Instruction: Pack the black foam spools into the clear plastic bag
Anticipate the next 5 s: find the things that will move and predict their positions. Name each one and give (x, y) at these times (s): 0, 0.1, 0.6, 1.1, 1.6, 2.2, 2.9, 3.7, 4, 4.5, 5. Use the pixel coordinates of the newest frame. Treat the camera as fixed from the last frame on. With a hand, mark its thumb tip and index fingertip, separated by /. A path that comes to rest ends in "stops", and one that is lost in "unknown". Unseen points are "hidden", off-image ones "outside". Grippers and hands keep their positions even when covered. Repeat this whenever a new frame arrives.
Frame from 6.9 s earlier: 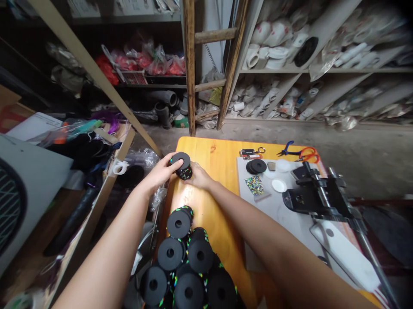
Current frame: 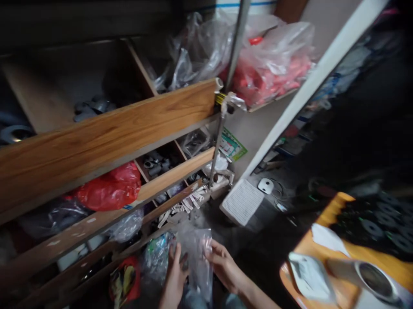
clear plastic bag: (197, 262) (209, 270) outside hidden hidden hidden hidden hidden hidden hidden outside
left hand: (180, 245)/(181, 241) (194, 241)/(193, 239) outside outside unknown
right hand: (206, 255)/(203, 249) (218, 271)/(213, 269) outside unknown

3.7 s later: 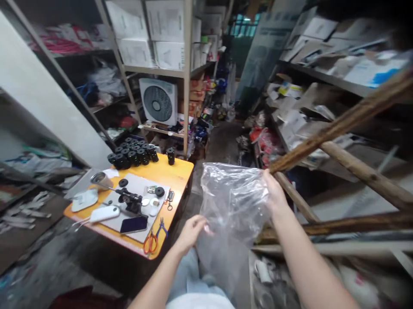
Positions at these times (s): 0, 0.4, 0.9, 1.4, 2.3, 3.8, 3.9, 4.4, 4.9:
clear plastic bag: (232, 215) (193, 181) (166, 170) (144, 168) (147, 155) (162, 178) stops
left hand: (206, 220)/(207, 222) (178, 188)/(177, 191) (162, 179)/(152, 184) (143, 163)/(129, 172) (136, 153)/(123, 157) (169, 195)/(168, 198) (168, 194)/(170, 200) (171, 190)/(169, 192) (171, 185)/(173, 190)
right hand: (265, 168)/(259, 175) (216, 136)/(205, 143) (172, 154)/(169, 156) (169, 171)/(165, 172) (155, 171)/(153, 173) (179, 166)/(179, 167) (179, 167)/(179, 167) (180, 163)/(180, 163) (172, 179)/(174, 182)

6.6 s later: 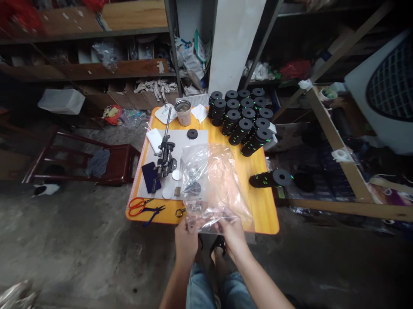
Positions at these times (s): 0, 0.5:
clear plastic bag: (212, 189) (214, 181)
left hand: (202, 218)/(201, 216) (198, 197)/(199, 206)
right hand: (214, 213)/(219, 225) (217, 207)/(218, 203)

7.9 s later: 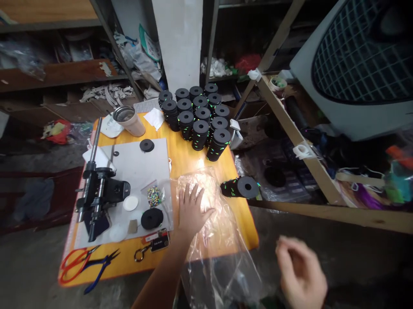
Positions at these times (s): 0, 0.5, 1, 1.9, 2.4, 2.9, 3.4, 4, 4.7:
clear plastic bag: (213, 236) (205, 226) stops
stack of black foam spools: (239, 188) (242, 188) (242, 180) (233, 176) (233, 176) (233, 176) (233, 176) (233, 176) hidden
single black foam spool: (248, 187) (250, 189) (248, 180) (248, 171) (248, 173) (250, 182) (180, 170) (157, 162) (157, 161)
left hand: (213, 209)/(204, 189) (234, 196)/(229, 176) (246, 179)/(237, 165) (206, 207)/(203, 198) (199, 215)/(199, 206) (219, 207)/(207, 190) (182, 175)/(173, 170) (155, 162)/(149, 160) (209, 181)/(209, 167)
right hand: (274, 233)/(281, 219) (225, 196)/(235, 178) (230, 182)/(232, 170) (238, 179)/(250, 152) (236, 180)/(247, 153) (236, 191)/(251, 159) (237, 194)/(256, 167) (229, 186)/(243, 171) unknown

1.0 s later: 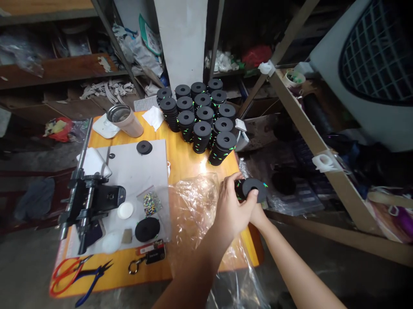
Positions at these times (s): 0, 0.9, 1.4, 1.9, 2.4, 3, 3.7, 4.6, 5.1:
stack of black foam spools: (248, 191) (238, 186) (238, 186) (238, 186) (238, 186) (238, 186) hidden (233, 182) (241, 201)
single black foam spool: (254, 190) (255, 182) (255, 184) (258, 198) (178, 177) (155, 165) stops
left hand: (253, 192)/(243, 174) (206, 222)/(203, 210) (198, 230)/(198, 218) (221, 226)/(207, 203) (179, 184)/(171, 178) (152, 166)/(145, 163) (210, 192)/(210, 176) (241, 188)/(224, 177) (247, 230)/(230, 183)
right hand: (234, 191)/(236, 177) (244, 192)/(259, 161) (241, 193)/(256, 161) (241, 209)/(261, 173) (243, 211)/(267, 181) (232, 196)/(248, 179) unknown

